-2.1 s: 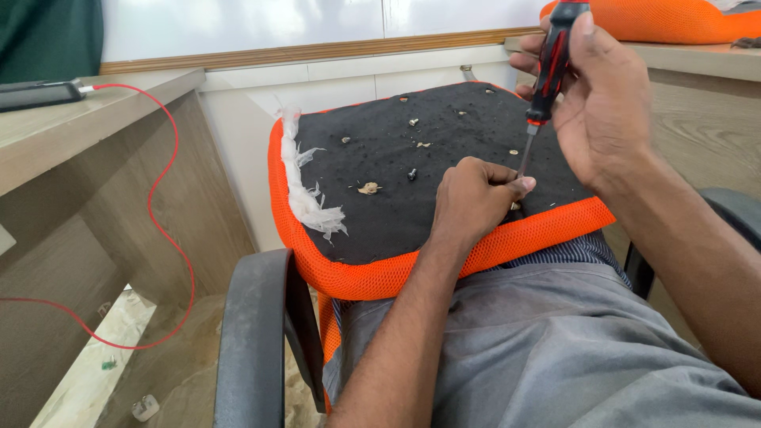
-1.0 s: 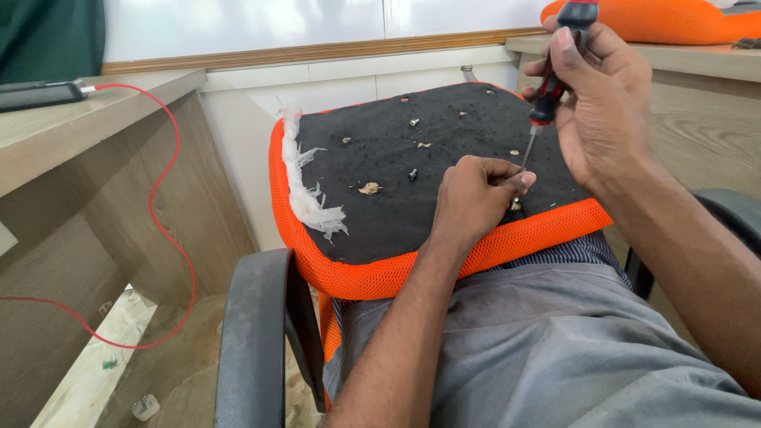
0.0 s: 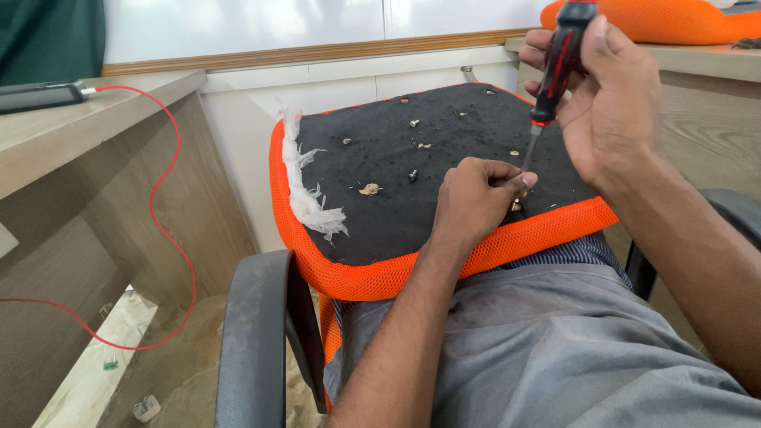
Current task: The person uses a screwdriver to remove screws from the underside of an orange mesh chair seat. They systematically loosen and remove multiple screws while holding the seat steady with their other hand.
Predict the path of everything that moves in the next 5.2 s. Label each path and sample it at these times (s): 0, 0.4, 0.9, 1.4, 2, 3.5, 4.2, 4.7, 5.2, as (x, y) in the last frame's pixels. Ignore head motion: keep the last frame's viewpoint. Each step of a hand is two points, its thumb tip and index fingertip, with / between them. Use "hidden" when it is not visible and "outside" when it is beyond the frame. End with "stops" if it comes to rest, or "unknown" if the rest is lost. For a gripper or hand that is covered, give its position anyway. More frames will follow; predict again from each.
right hand: (601, 29)/(565, 31) (578, 37)/(553, 27) (575, 26)/(555, 30) (589, 34)/(561, 35) (567, 31)/(554, 26) (576, 31)/(550, 31) (575, 31)/(558, 37) (598, 31)/(563, 32) (576, 35)/(553, 25)

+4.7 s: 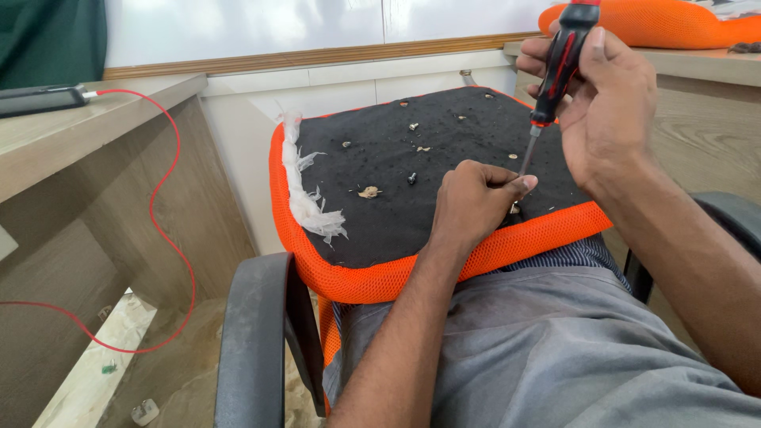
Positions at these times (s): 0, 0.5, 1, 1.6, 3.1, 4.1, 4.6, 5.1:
red and black screwdriver: (548, 101) (547, 101) (542, 101) (538, 101) (542, 100) (538, 100) (530, 100) (541, 100)
right hand: (595, 35)/(560, 37) (573, 40)/(551, 29) (588, 32)/(552, 31) (558, 42)/(556, 23) (568, 34)/(544, 27) (562, 44)/(554, 33) (554, 46)/(551, 40) (586, 28)/(549, 24)

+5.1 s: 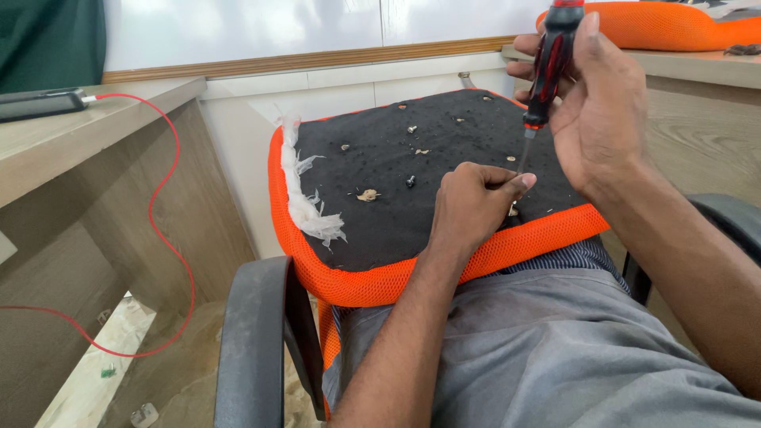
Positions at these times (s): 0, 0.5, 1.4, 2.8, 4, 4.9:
right hand: (583, 33)/(547, 29) (552, 47)/(548, 29) (567, 44)/(550, 44) (573, 32)/(552, 35) (565, 36)/(546, 31) (572, 35)/(559, 28)

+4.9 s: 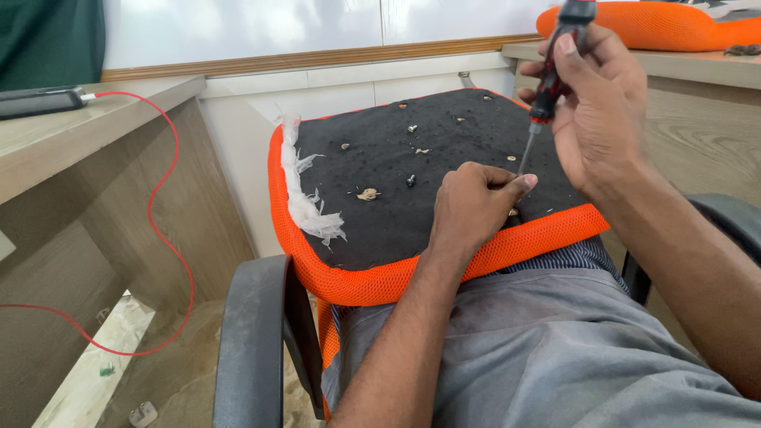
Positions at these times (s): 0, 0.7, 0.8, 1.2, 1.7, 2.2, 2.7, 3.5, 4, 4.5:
red and black screwdriver: (546, 101) (545, 102) (544, 102) (546, 103) (524, 100) (528, 100) (530, 100) (523, 103) (535, 102) (533, 101)
right hand: (574, 34)/(561, 27) (587, 36)/(556, 45) (578, 39)/(556, 42) (567, 41)/(555, 31) (532, 90)/(526, 77) (551, 81)/(523, 78) (554, 85)/(531, 88) (534, 90)/(522, 83) (542, 88)/(525, 75) (535, 89)/(529, 78)

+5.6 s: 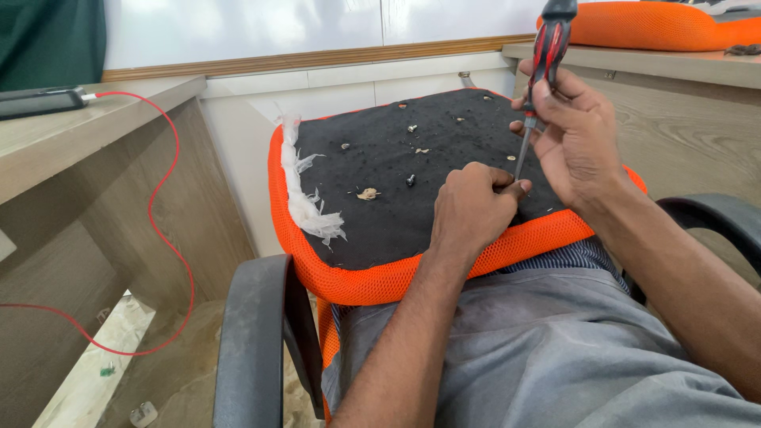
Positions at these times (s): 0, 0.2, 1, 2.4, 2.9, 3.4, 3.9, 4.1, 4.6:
red and black screwdriver: (536, 101) (529, 102) (530, 103) (527, 100) (523, 99) (521, 104) stops
left hand: (529, 184)/(518, 188) (530, 184)/(517, 191) (530, 185)/(517, 194) (527, 188)/(514, 196) (527, 188)/(512, 198) (526, 188)/(513, 194) (525, 188)/(513, 200) (526, 188)/(514, 199) (520, 200)/(513, 191)
right hand: (542, 84)/(524, 67) (543, 85)/(524, 74) (544, 85)/(530, 75) (539, 88)/(517, 80) (539, 86)/(514, 76) (537, 87)/(515, 79) (524, 94)/(501, 80) (518, 99)/(504, 81) (518, 97)/(506, 83)

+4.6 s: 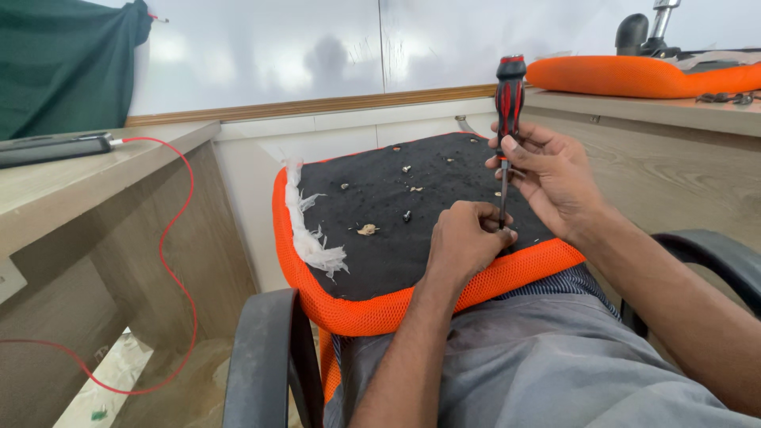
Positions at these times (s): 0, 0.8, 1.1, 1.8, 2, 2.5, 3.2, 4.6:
red and black screwdriver: (507, 145) (506, 146) (504, 146) (518, 140) (516, 140) (518, 139) (529, 138) (502, 141)
small metal screw: hidden (505, 232) (507, 233) (500, 228) (496, 228) (491, 227) stops
left hand: (513, 234)/(507, 226) (513, 238)/(507, 224) (513, 239)/(506, 230) (508, 233)/(501, 224) (506, 233)/(499, 225) (499, 234)/(480, 211) (493, 227)/(484, 215) (493, 230)/(482, 220)
right hand: (507, 142)/(496, 129) (510, 143)/(498, 135) (504, 147)/(498, 133) (514, 142)/(505, 131) (513, 140)/(503, 132) (516, 141)/(502, 133) (523, 140)/(515, 130) (501, 147)/(492, 139)

